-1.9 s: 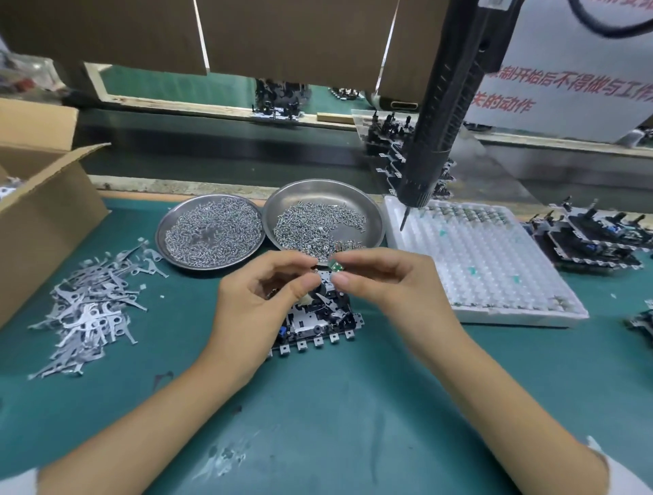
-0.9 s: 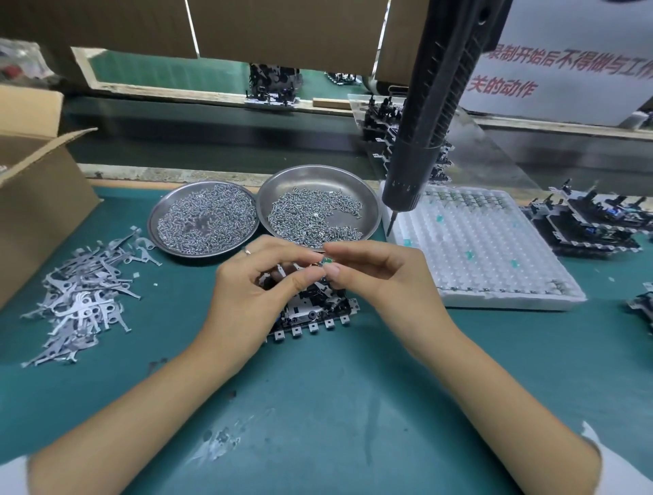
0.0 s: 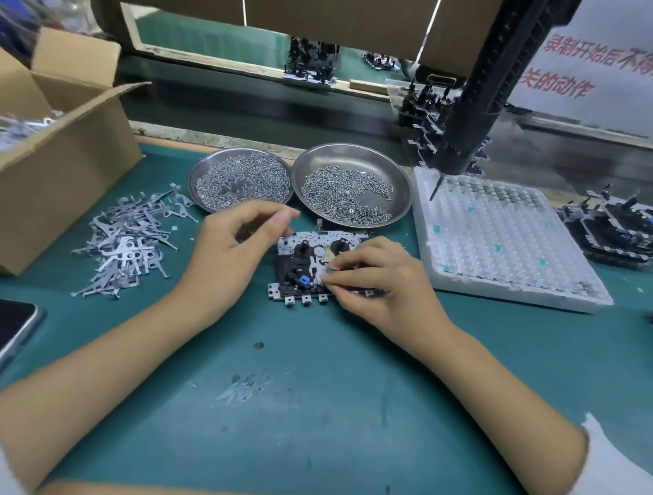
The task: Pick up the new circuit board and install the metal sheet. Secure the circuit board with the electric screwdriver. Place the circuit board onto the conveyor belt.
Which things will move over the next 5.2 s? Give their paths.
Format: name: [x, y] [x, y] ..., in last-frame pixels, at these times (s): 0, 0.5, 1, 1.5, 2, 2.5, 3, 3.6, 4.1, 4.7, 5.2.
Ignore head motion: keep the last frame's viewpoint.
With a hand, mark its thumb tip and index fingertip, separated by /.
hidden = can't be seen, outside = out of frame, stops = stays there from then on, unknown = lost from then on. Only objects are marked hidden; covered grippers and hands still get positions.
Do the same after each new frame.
black electric screwdriver: [497, 66] [497, 66] [497, 66] [492, 35] [430, 96] [432, 102] [424, 107] [434, 102] [516, 19] stops
black and silver mechanism board: [321, 267] [321, 267] [321, 267] [329, 266] [322, 265] [321, 266] [320, 266] [321, 265] [315, 270] [519, 364] outside
left hand: [291, 212]/[301, 210] [324, 288]/[328, 253] [328, 288]/[334, 260] [330, 292]/[336, 270] [330, 288]/[334, 268] [329, 288]/[333, 270] [327, 287]/[330, 271] [328, 289]/[336, 267] [276, 211]/[289, 199] [256, 202]/[276, 195] [318, 206]/[332, 192]
right hand: [331, 282]/[323, 274] [330, 286]/[320, 276] [340, 277]/[328, 267] [450, 49]/[534, 10] [365, 133]/[392, 137] [358, 140]/[386, 142] [353, 146]/[381, 141] [364, 145]/[389, 141] [298, 263]/[306, 230] [470, 391]/[462, 393] [425, 286]/[413, 266]

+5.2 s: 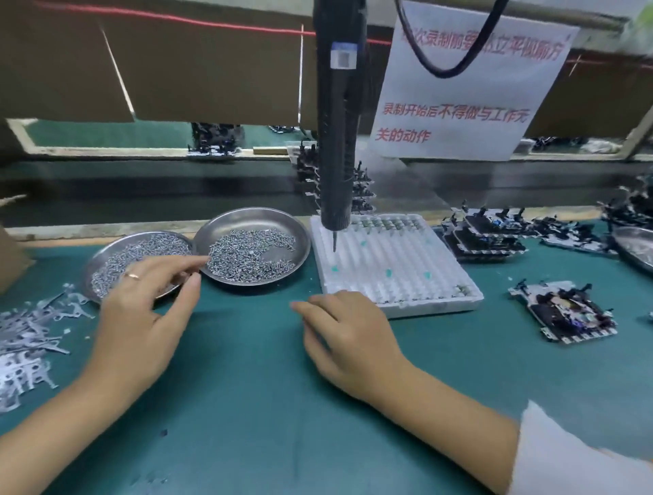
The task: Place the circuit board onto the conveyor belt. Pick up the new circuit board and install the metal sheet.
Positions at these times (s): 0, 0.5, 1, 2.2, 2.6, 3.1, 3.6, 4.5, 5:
black and silver mechanism board: [324, 161] [333, 146] [339, 134] [205, 337] [207, 335] [208, 336] [209, 335] [223, 325] [232, 321]
flat silver metal lever: hidden hidden hidden hidden hidden hidden outside [211, 322] [225, 312]
right hand: [319, 322]/[307, 306] [279, 300]/[256, 272] [296, 288]/[280, 255] [235, 367]/[228, 339] [236, 369]/[231, 339] [234, 367]/[230, 338] [235, 368]/[230, 338] [239, 325]/[235, 294] [245, 313]/[236, 305]

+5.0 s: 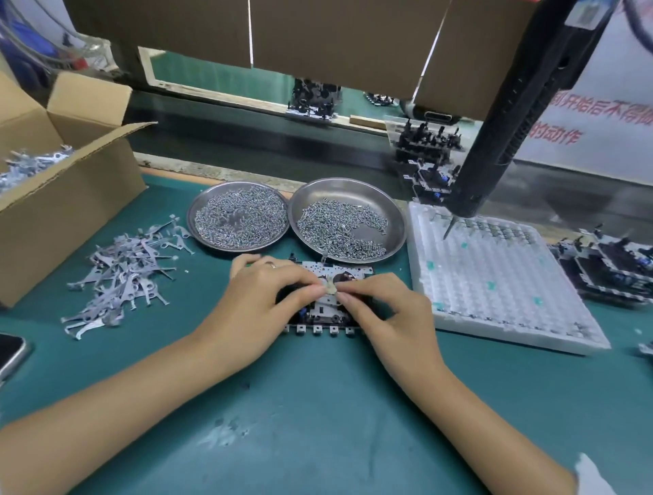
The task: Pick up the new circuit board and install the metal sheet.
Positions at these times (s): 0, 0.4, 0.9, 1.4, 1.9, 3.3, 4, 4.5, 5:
flat silver metal lever: [330, 292] [325, 303] [325, 307] [327, 307] [327, 309] [329, 308] [326, 307] stops
left hand: [329, 287]/[332, 294] [323, 295]/[321, 304] [329, 299]/[327, 308] [326, 303]/[322, 306] [337, 290]/[330, 284] [332, 306]/[328, 308] [324, 308]/[324, 311] [325, 311]/[324, 309] [264, 234]/[262, 215]
right hand: [340, 296]/[333, 285] [339, 307]/[329, 296] [339, 311]/[340, 311] [347, 299]/[341, 302] [353, 294]/[347, 299] [342, 308]/[335, 301] [340, 310]/[344, 314] [353, 294]/[348, 300] [365, 285]/[359, 290]

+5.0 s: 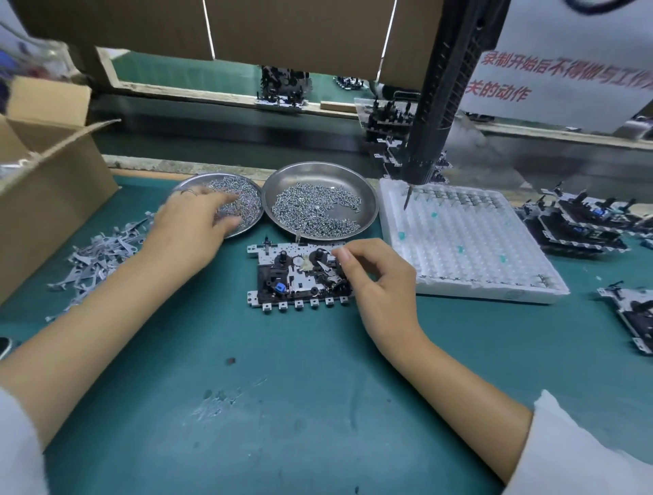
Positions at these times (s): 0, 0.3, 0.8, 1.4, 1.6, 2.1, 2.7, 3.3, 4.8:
tiny metal spring: hidden hidden [229, 209] [324, 243] [326, 249] [327, 255] [328, 264] hidden hidden
left hand: [239, 215]/[235, 198] [237, 212]/[235, 210] [226, 208]/[228, 201] [325, 250]/[318, 236] [326, 250]/[321, 239] [326, 246]/[338, 232] [322, 238]/[341, 208] [248, 197]/[247, 191] [298, 220]/[294, 207]
right hand: [338, 252]/[332, 258] [336, 254]/[332, 260] [333, 255]/[329, 263] [329, 248]/[315, 252] [331, 253]/[316, 256] [326, 259]/[323, 260] [334, 249]/[324, 257] [324, 252]/[327, 258] [336, 207]/[336, 200]

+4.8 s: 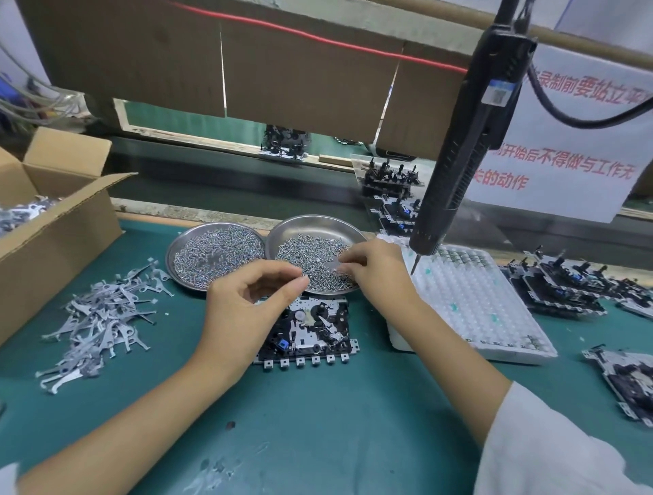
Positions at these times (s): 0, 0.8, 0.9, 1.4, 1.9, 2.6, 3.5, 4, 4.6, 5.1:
tiny green circuit component: hidden hidden hidden hidden hidden hidden hidden [483, 317] [336, 296] [333, 301]
small silver screw: [338, 267] [322, 293] [323, 294] [324, 299] [331, 299] [316, 277] [318, 285] [325, 289] [330, 299] [329, 304]
left hand: [306, 284]/[304, 272] [321, 304]/[320, 287] [324, 306]/[323, 288] [325, 312]/[327, 293] [334, 314]/[334, 297] [312, 284]/[314, 272] [313, 292]/[316, 280] [324, 300]/[326, 283] [330, 309]/[332, 289] [331, 313]/[334, 297]
right hand: [337, 265]/[337, 257] [330, 296]/[315, 291] [329, 296]/[315, 291] [329, 300]/[316, 298] [327, 299]/[321, 299] [472, 299]/[463, 296] [553, 342]/[501, 304] [483, 317]/[473, 308] [339, 307]/[340, 286] [336, 309]/[335, 292]

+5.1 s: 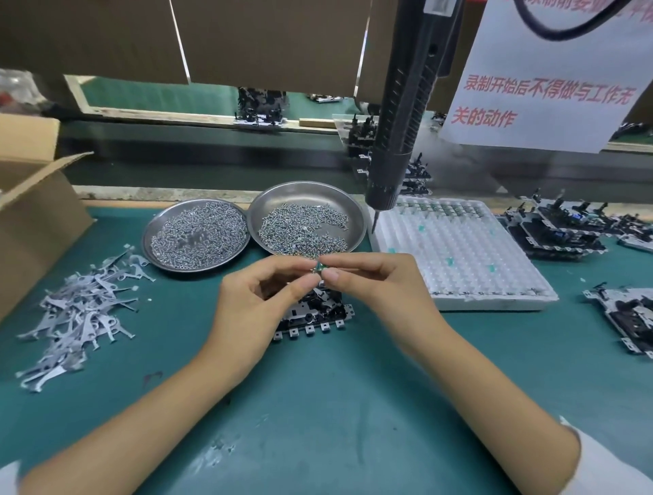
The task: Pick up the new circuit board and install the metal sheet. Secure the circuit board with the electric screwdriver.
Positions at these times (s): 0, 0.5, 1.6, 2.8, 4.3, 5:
black electric screwdriver: [410, 77] [410, 77] [410, 77] [408, 74] [348, 146] [355, 127]
black and silver mechanism board: [306, 303] [306, 303] [306, 303] [298, 298] [280, 306] [294, 304]
tiny green circuit component: [319, 267] [311, 268] [292, 319] hidden hidden hidden
left hand: [318, 280]/[319, 263] [322, 281]/[317, 258] [288, 315]/[295, 290] [308, 320]/[312, 298] [302, 325]/[298, 308] [301, 309]/[298, 278]
right hand: [324, 276]/[321, 258] [322, 283]/[313, 267] [299, 320]/[290, 316] [355, 117]/[386, 100] [296, 192]/[323, 177] [333, 197]/[362, 170]

